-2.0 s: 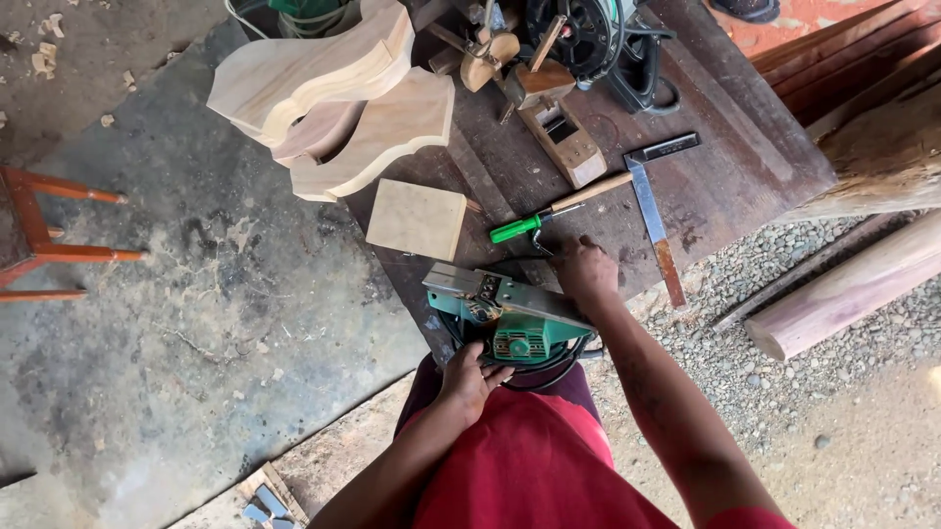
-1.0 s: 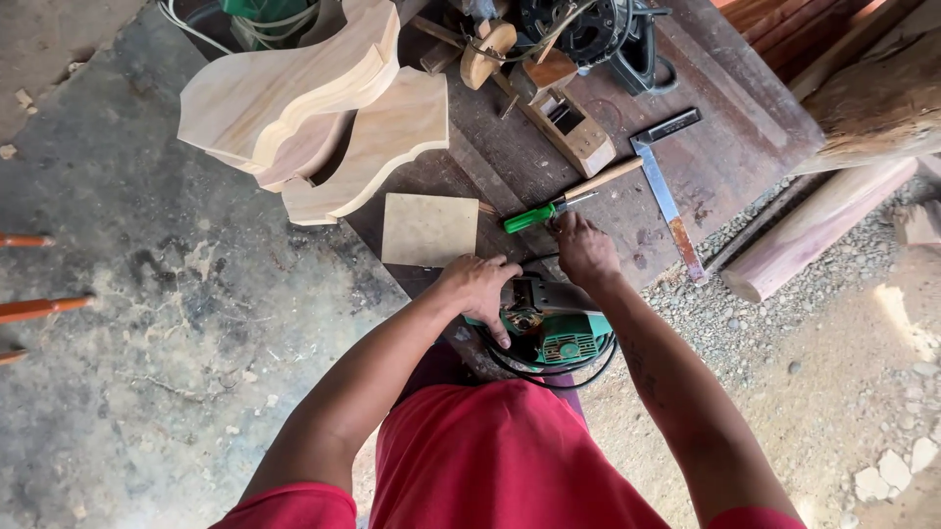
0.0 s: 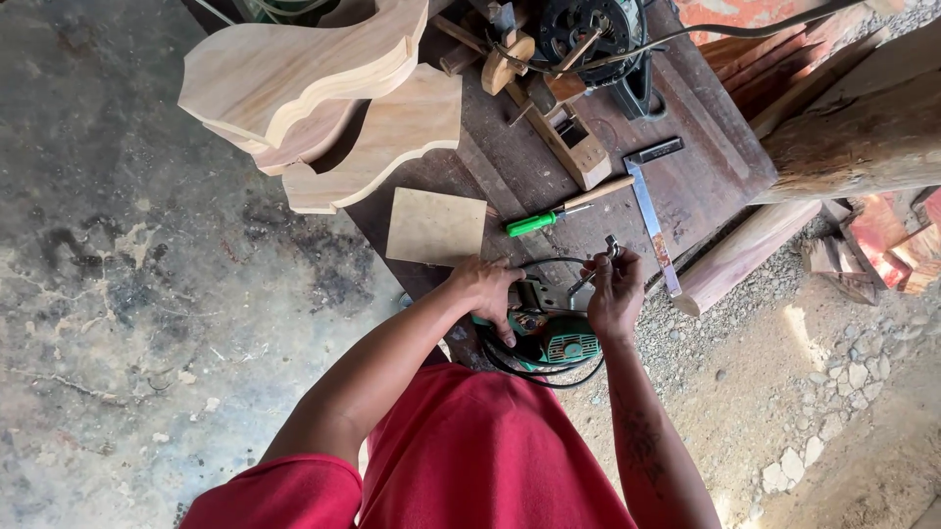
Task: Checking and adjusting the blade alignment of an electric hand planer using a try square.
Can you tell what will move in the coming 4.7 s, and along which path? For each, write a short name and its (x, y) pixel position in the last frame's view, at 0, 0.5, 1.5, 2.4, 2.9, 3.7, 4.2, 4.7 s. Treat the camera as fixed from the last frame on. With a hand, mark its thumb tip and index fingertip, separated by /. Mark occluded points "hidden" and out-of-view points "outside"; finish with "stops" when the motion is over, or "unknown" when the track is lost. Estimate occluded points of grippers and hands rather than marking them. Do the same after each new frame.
L-shaped metal socket wrench: (597, 266) (564, 282) (593, 278) (552, 262) (545, 275) (543, 286) (545, 283) (536, 278)
right hand: (605, 258)/(610, 254) (574, 271)/(577, 265) (610, 265)/(614, 263) (555, 265)/(555, 257) (546, 277)/(537, 269) (546, 287)/(535, 278) (543, 286)/(530, 274) (540, 279)/(535, 271)

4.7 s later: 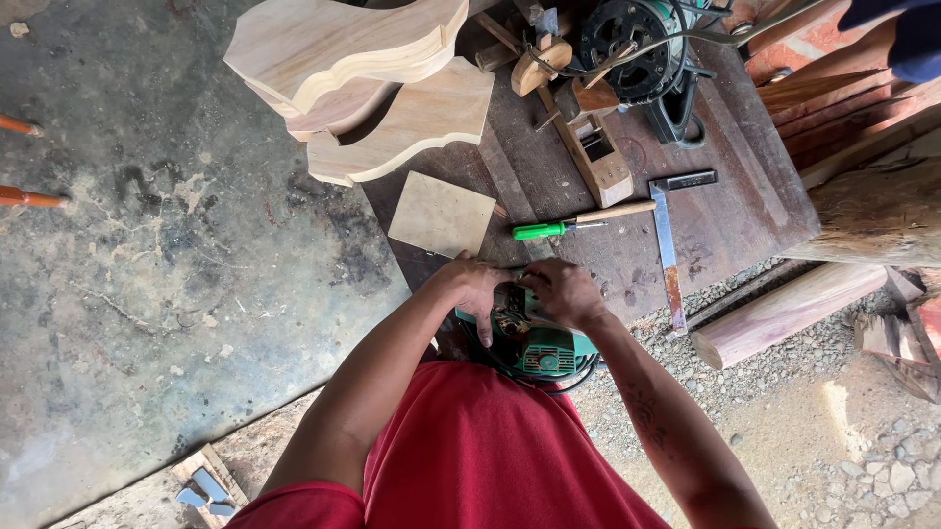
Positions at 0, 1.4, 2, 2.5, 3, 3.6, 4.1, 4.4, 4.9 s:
green electric hand planer: (535, 335) (524, 324) (528, 320) stops
metal try square with black handle: (665, 235) (554, 286) (546, 277) (547, 278) (546, 276) (546, 273) stops
L-shaped metal socket wrench: (519, 279) (603, 229) stops
left hand: (482, 349)/(515, 275) (468, 341)/(503, 259) (506, 305)/(500, 265) (482, 332)/(503, 258) (471, 325)/(503, 257) (496, 324)/(502, 254) stops
right hand: (528, 285)/(525, 277) (555, 284)/(554, 277) (551, 275)/(542, 266) (548, 276)/(542, 267) (547, 276)/(541, 265) (547, 272)/(542, 263) (547, 271)/(541, 261) (547, 270)/(539, 259) (552, 277)/(537, 258)

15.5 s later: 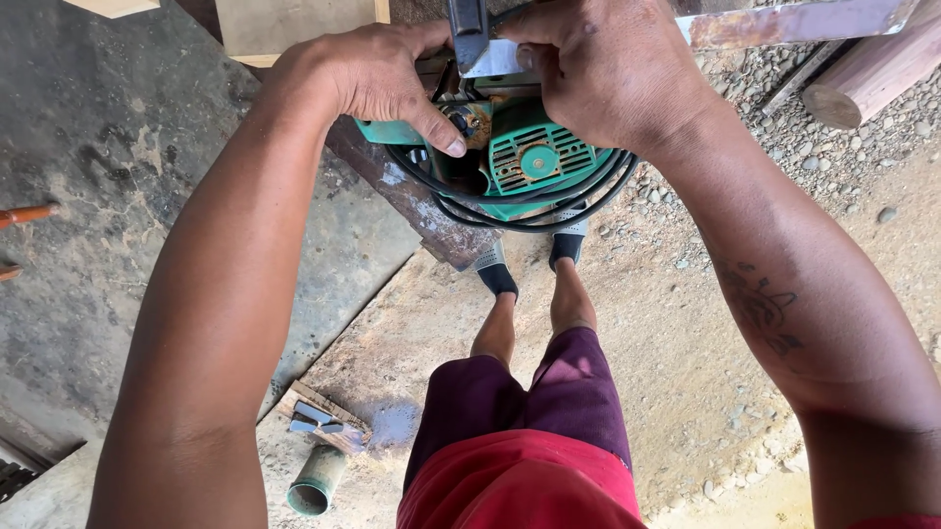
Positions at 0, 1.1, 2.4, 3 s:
metal try square with black handle: (506, 57) (502, 55) (501, 71) (500, 77)
right hand: (539, 57)/(511, 39) (543, 59)/(503, 44) (528, 71)/(513, 50) (522, 76)/(503, 50)

